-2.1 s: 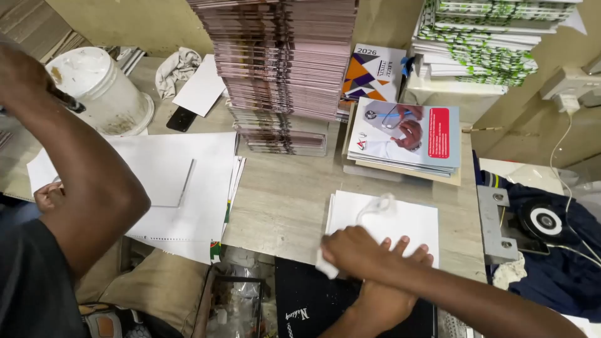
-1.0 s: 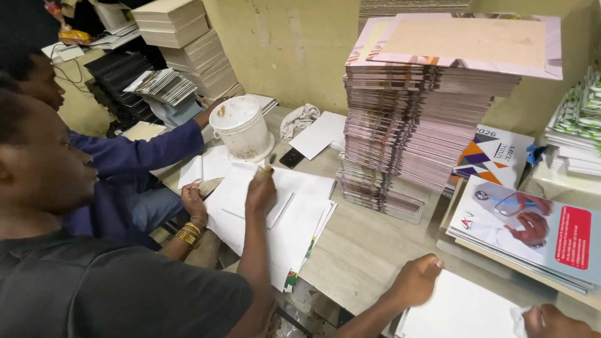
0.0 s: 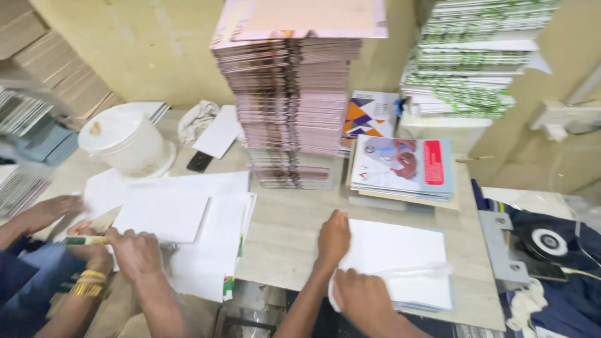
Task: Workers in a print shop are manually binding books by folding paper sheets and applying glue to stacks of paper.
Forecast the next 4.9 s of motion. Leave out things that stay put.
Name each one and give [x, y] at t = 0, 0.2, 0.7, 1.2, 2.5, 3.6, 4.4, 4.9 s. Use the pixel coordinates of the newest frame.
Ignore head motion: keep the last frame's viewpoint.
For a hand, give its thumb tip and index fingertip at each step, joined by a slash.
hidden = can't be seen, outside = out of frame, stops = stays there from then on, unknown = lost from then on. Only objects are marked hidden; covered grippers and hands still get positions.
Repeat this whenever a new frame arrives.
white wiping cloth: [338, 294] [421, 285] [498, 305] [519, 327] stops
printed cover board with white lining: [393, 263] [395, 260] [395, 264] [398, 257] [385, 260] [398, 262] [410, 224] [413, 165]
printed cover board with blue border: hidden hidden hidden hidden hidden hidden [399, 280] [397, 263]
left hand: [343, 216]/[344, 225] [342, 215]/[346, 224] [345, 215]/[346, 231] [347, 214]/[347, 216] [456, 314]/[460, 278] [366, 229]/[345, 211] [348, 225]/[355, 229] [349, 225]/[352, 224]
right hand: [342, 280]/[352, 285] [351, 280]/[365, 281] [473, 260]/[474, 257] [443, 239]/[440, 233] [413, 212]/[418, 229] [436, 227]/[443, 237] [451, 218]/[463, 191] [465, 161]/[471, 152]

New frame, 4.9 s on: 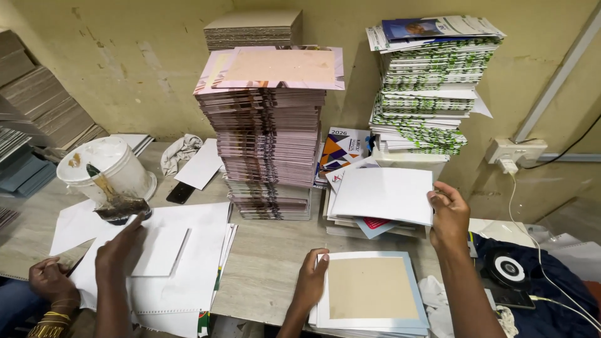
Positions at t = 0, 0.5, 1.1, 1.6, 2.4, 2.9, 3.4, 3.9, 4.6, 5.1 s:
white glued paper sheet: hidden hidden [275, 256] [301, 260] [368, 329] [372, 336] [370, 292] [374, 297] [382, 317] [379, 320]
left hand: [326, 253]/[330, 251] [371, 258]/[358, 234] [296, 257]/[284, 241] [292, 271]/[294, 252] [352, 329]/[361, 319] [368, 334]/[364, 333] [325, 261]/[319, 253] [325, 263]/[319, 248] [324, 279]/[331, 270] [323, 280]/[329, 273]
right hand: [429, 191]/[434, 183] [414, 210]/[421, 203] [425, 299]/[423, 299] [400, 287]/[398, 278] [378, 313]/[381, 316] [385, 326]/[387, 329] [407, 256]/[410, 254] [417, 261]/[422, 262] [436, 278]/[446, 285] [433, 286]/[444, 292]

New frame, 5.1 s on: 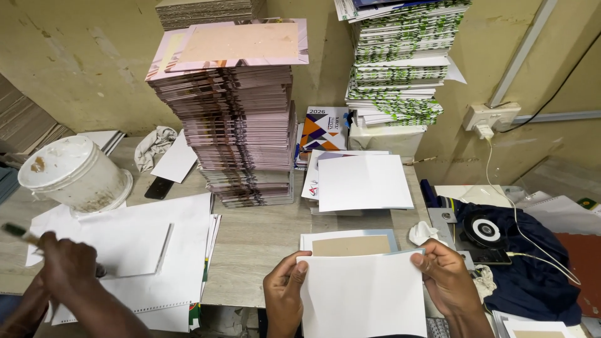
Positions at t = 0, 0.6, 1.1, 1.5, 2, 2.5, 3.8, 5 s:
white wiping cloth: [423, 234] [423, 234] [423, 234] [411, 238] [302, 224] hidden [382, 233] [420, 275]
printed cover board with blue border: [350, 245] [350, 245] [350, 245] [351, 265] [347, 261] [345, 265] [352, 261] [353, 269]
white glued paper sheet: [362, 295] [360, 272] [342, 269] [343, 269] [344, 267] [344, 266] [350, 269] [350, 269]
left hand: [304, 262]/[311, 254] [329, 256]/[311, 226] [383, 275]/[361, 243] [407, 314]/[395, 272] [400, 296]/[400, 285] [397, 307]/[394, 278] [309, 236]/[313, 230] [307, 238]/[307, 237]
right hand: [414, 256]/[425, 261] [393, 239]/[400, 248] [389, 286]/[405, 297] [410, 226]/[417, 232] [309, 237]/[319, 240] [287, 274]/[298, 274] [381, 241]/[389, 243] [413, 254]/[426, 245]

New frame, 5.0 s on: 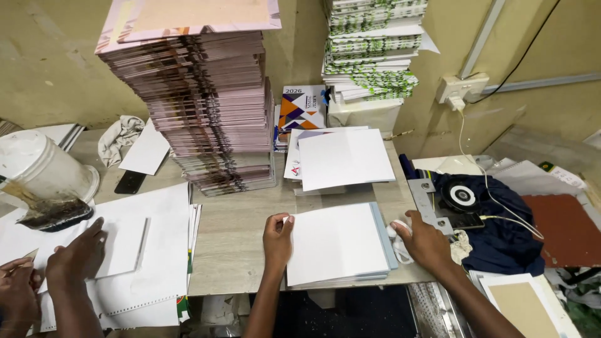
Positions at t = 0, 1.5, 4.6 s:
printed cover board with blue border: [338, 243] [333, 151] [330, 145]
stack of unlined cover boards: [343, 281] [343, 281] [333, 235]
pile of printed medical covers: [292, 163] [336, 177] [337, 171]
left hand: [290, 218]/[290, 217] [313, 180]/[285, 156] [319, 271]/[285, 223]
right hand: [394, 223]/[406, 214] [371, 184]/[365, 146] [356, 268]/[380, 210]

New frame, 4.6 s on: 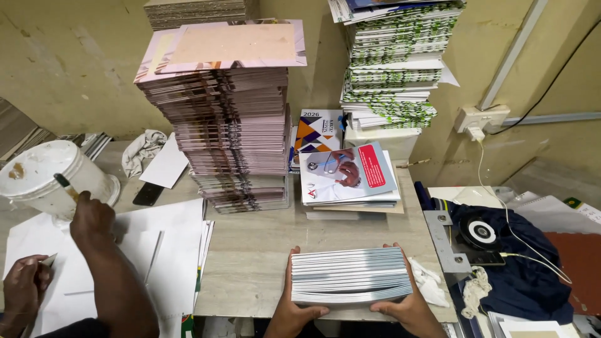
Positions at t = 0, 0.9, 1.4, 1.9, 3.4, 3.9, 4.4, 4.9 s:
stack of unlined cover boards: [349, 277] [353, 286] [348, 264] [350, 269] [354, 282] [356, 282] [356, 285] [360, 284]
left hand: [331, 307]/[297, 252] [329, 289]/[313, 266] [326, 265]/[308, 251] [326, 266]/[312, 253] [295, 283]/[286, 310] [296, 285]/[288, 312] stops
right hand: [369, 307]/[396, 245] [375, 265]/[388, 253] [368, 244]/[391, 239] [370, 247]/[389, 243] [404, 270]/[407, 291] stops

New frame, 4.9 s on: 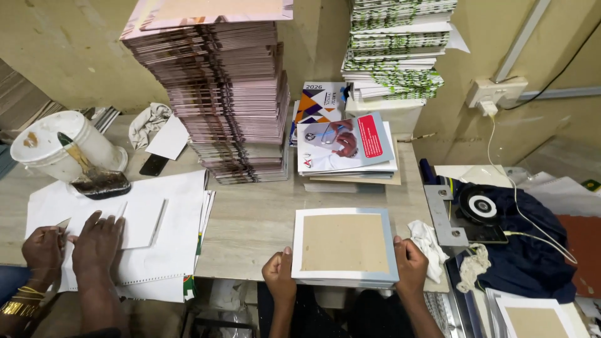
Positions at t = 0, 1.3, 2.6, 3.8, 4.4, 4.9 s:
stack of unlined cover boards: [344, 245] [341, 248] [337, 219] stops
white glued paper sheet: hidden [249, 244] [337, 299] [346, 259] [342, 248] [344, 255]
left hand: [287, 252]/[282, 277] [283, 247]/[283, 261] [320, 318]/[317, 318] [295, 229]/[298, 233] [309, 224]/[292, 212] [307, 235]/[285, 212]
right hand: [397, 241]/[396, 262] [395, 241]/[399, 264] [355, 288]/[354, 282] [390, 231]/[392, 233] [383, 224]/[387, 218] [384, 231]/[397, 213]

